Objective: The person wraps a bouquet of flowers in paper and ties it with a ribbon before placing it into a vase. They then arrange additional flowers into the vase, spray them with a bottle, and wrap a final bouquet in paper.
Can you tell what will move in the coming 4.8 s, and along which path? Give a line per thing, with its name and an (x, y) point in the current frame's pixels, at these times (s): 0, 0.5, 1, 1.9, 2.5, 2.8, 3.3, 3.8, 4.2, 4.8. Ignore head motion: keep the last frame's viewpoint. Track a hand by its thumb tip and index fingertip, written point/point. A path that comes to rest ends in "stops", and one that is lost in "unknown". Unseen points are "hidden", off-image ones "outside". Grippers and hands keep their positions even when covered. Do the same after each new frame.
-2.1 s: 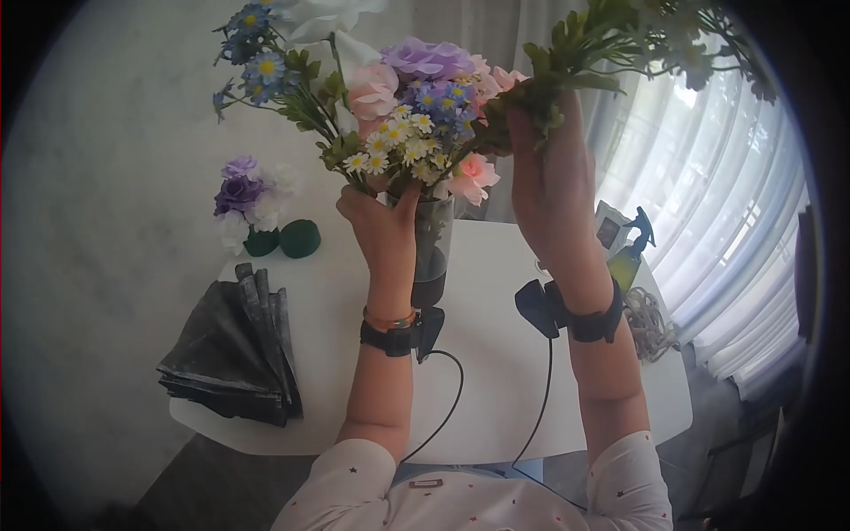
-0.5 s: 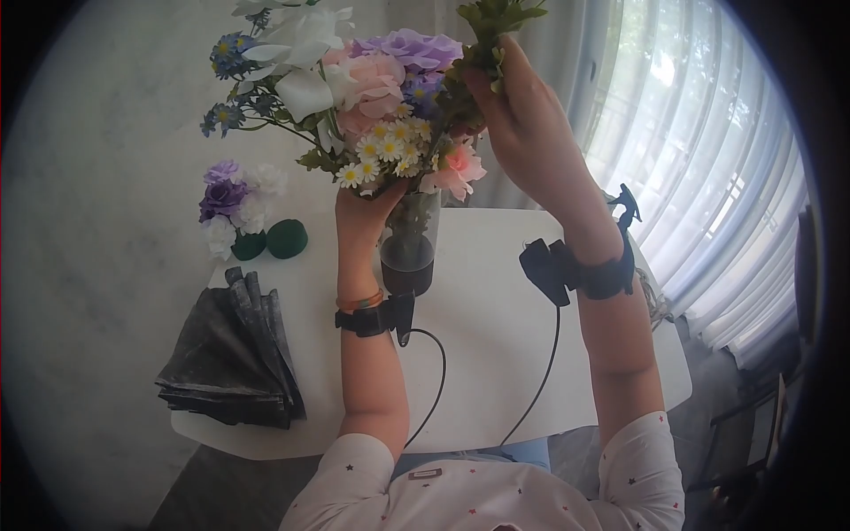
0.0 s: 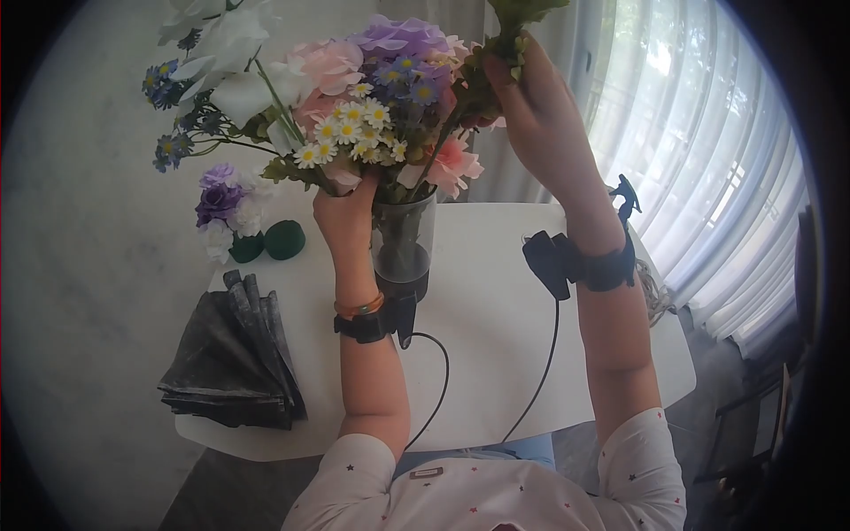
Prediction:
white daisy sprig: (511, 24) (424, 59) (419, 92) (409, 108) (396, 142) (401, 143) (498, 116) stops
white rose stem: (242, 64) (279, 45) (252, 53) (242, 56) (225, 47) (257, 5) (528, 8) outside outside outside
blue daisy sprig: (193, 117) (209, 102) (196, 117) (194, 122) (179, 103) (135, 84) (212, 7) (97, 403) (90, 333) (69, 297)
left hand: (376, 166)/(355, 157) (375, 167)/(352, 157) (372, 168)/(349, 156) (372, 167)/(352, 157) (345, 167)/(308, 157) (293, 176)/(293, 168) (402, 173)/(398, 167) (328, 183)/(323, 179) (362, 181)/(353, 171) (341, 187)/(333, 174)
right hand: (490, 61)/(492, 50) (413, 149)/(428, 140) (416, 177)/(425, 173) (407, 188)/(413, 174) (402, 200)/(402, 183) (407, 211)/(403, 184) (531, 163)/(523, 117) (564, 166)/(556, 101) (481, 193)/(464, 131) (408, 185)/(395, 155)

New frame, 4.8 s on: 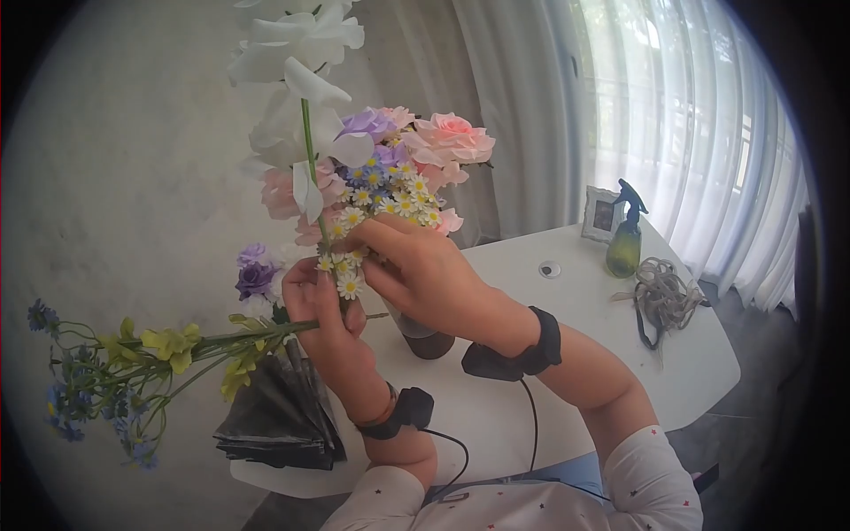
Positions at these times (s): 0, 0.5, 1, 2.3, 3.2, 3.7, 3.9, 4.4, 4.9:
white rose stem: (299, 93) (312, 115) (330, 127) (568, 103) (596, 89) (623, 136) (630, 151) (618, 175) (620, 174)
blue daisy sprig: (139, 365) (148, 376) (130, 418) (192, 241) (347, 201) (400, 198) (343, 182) (237, 208) (176, 285)
glass vase with flowers: (422, 332) (422, 332) (422, 332) (422, 311) (425, 311) (414, 322) (416, 320) (404, 301) (407, 300)
left hand: (319, 277)/(315, 267) (338, 276)/(332, 267) (337, 276)/(333, 278) (385, 272)/(406, 262) (388, 294)/(388, 248) (374, 276)/(367, 260) (360, 270)/(339, 252) (341, 250)/(314, 242) (307, 252)/(303, 251)
right hand: (367, 268)/(352, 246) (356, 270)/(348, 256) (354, 261)/(359, 249) (536, 161)/(517, 140) (518, 149)/(518, 118) (573, 175)/(568, 145) (583, 192)/(581, 164) (578, 222)/(574, 192) (585, 216)/(581, 189)

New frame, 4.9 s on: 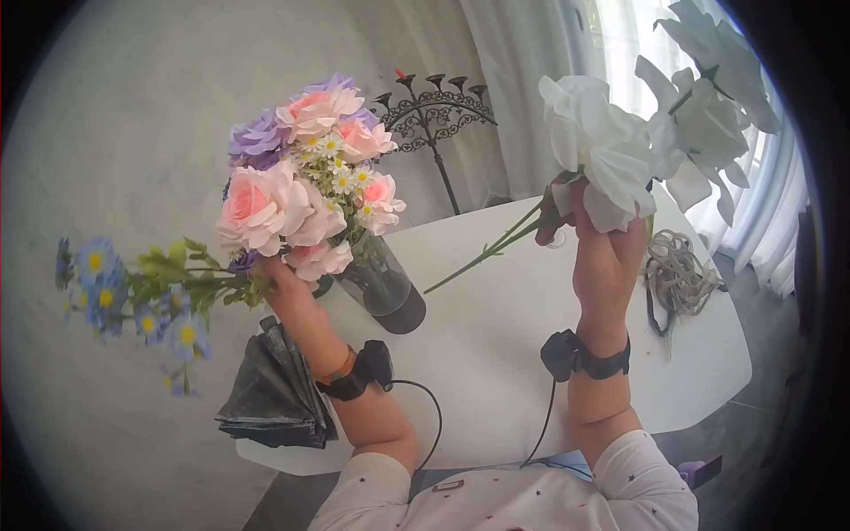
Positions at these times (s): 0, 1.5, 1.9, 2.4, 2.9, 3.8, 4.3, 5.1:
white rose stem: (622, 139) (287, 119) (227, 171) (202, 199) (270, 132) (287, 180) (294, 208) (289, 210)
blue daisy sprig: (149, 292) (203, 212) (209, 208) (176, 226) (199, 212) (196, 214) (188, 216) (244, 213)
glass vase with flowers: (382, 281) (365, 287) (364, 288) (363, 297) (367, 284) (375, 282) (380, 291) (374, 293)
left hand: (269, 242)/(270, 238) (293, 231)/(295, 228) (293, 233)/(297, 228) (289, 237)/(293, 230) (291, 231)/(295, 228) (296, 237)/(296, 228) (296, 238)/(292, 223) (305, 272)/(298, 258)
right hand: (573, 194)/(568, 159) (227, 201)/(220, 167) (233, 217)/(207, 191) (216, 243)/(199, 234) (289, 186)/(282, 167) (300, 224)/(284, 200) (322, 232)/(303, 224) (378, 277)/(350, 251)

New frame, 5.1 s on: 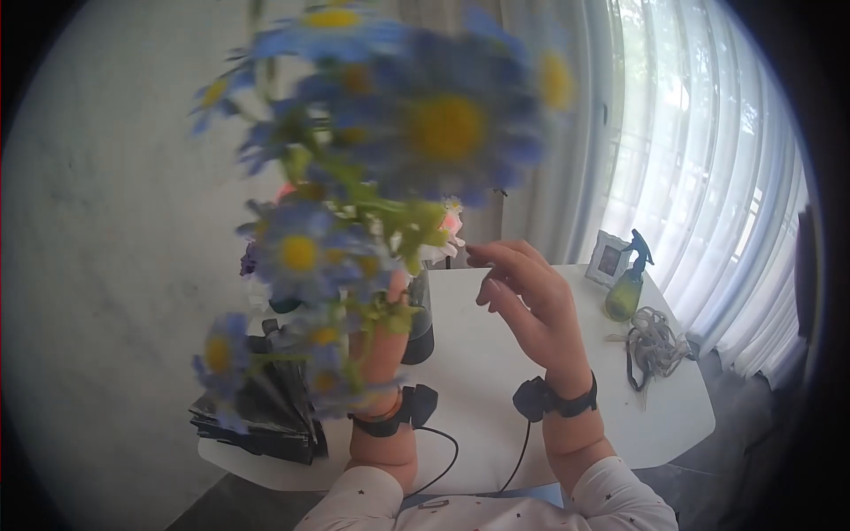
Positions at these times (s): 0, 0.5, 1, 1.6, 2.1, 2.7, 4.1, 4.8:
blue daisy sprig: (345, 199) (583, 214) (694, 234) (702, 238) (670, 221) (654, 178) (428, 168) (404, 220)
left hand: (394, 272)/(382, 259) (538, 317)/(541, 289) (494, 297)/(464, 287) (410, 268)/(352, 264) (383, 258)/(349, 241) (378, 251)/(354, 234) (376, 249)/(360, 232) (377, 249)/(361, 233)
right hand: (492, 284)/(476, 258) (546, 306)/(545, 291) (649, 264)/(648, 245) (654, 275)/(654, 252) (617, 270)/(616, 239) (608, 209)/(586, 183) (421, 215)/(425, 199) (418, 261)/(413, 244)

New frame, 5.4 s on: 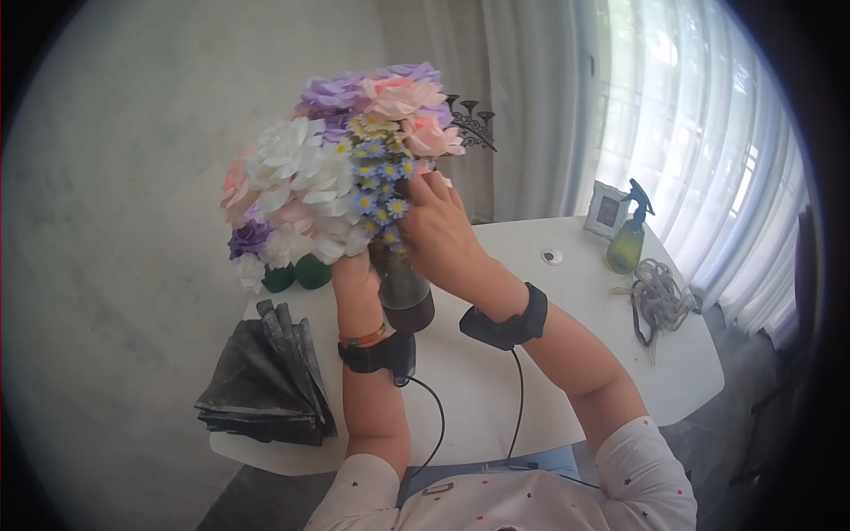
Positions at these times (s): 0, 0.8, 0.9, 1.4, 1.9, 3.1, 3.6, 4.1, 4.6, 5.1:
glass vase with flowers: (404, 285) (427, 279) (434, 278) (427, 275) (421, 273) (427, 274) (431, 279) (457, 281) (446, 264) (438, 263)
green spray bottle: (627, 239) (627, 239) (627, 239) (617, 239) (590, 257) (523, 382) (579, 374) (606, 337) (607, 317) (605, 329)
left hand: (358, 216)/(340, 201) (380, 221)/(366, 202) (384, 220)/(369, 200) (380, 222)/(368, 205) (386, 216)/(371, 200) (393, 212)/(379, 193) (380, 209)/(386, 199) (433, 224)/(407, 208) (400, 209)/(389, 189) (381, 202)/(374, 184)
right hand: (407, 240)/(404, 221) (610, 244)/(619, 238) (624, 242)/(637, 231) (616, 210)/(628, 203) (595, 214)/(595, 202) (505, 349)/(492, 295) (591, 329)/(575, 305) (621, 293)/(602, 263) (613, 258)/(603, 253) (602, 285)/(594, 269)

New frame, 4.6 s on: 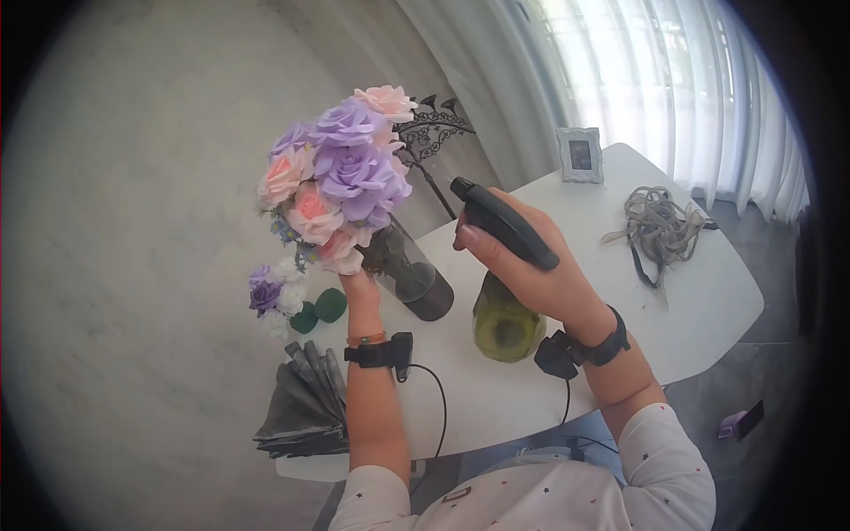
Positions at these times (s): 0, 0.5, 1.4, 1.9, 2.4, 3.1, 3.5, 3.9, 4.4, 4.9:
green spray bottle: (507, 292) (502, 307) (527, 253) (506, 209) (478, 189) (583, 136) (595, 164) (590, 181) stops
left hand: (348, 242)/(340, 227) (334, 241)/(330, 226) (329, 226)/(342, 214) unknown
right hand: (466, 237)/(473, 231) (450, 271)/(455, 254) (471, 194)/(472, 207) (414, 145)/(425, 153) (375, 131)/(387, 134) (550, 74)/(546, 78) (584, 117)/(584, 120) (585, 136)/(586, 126) (611, 169)/(609, 135) (577, 162)/(577, 165)

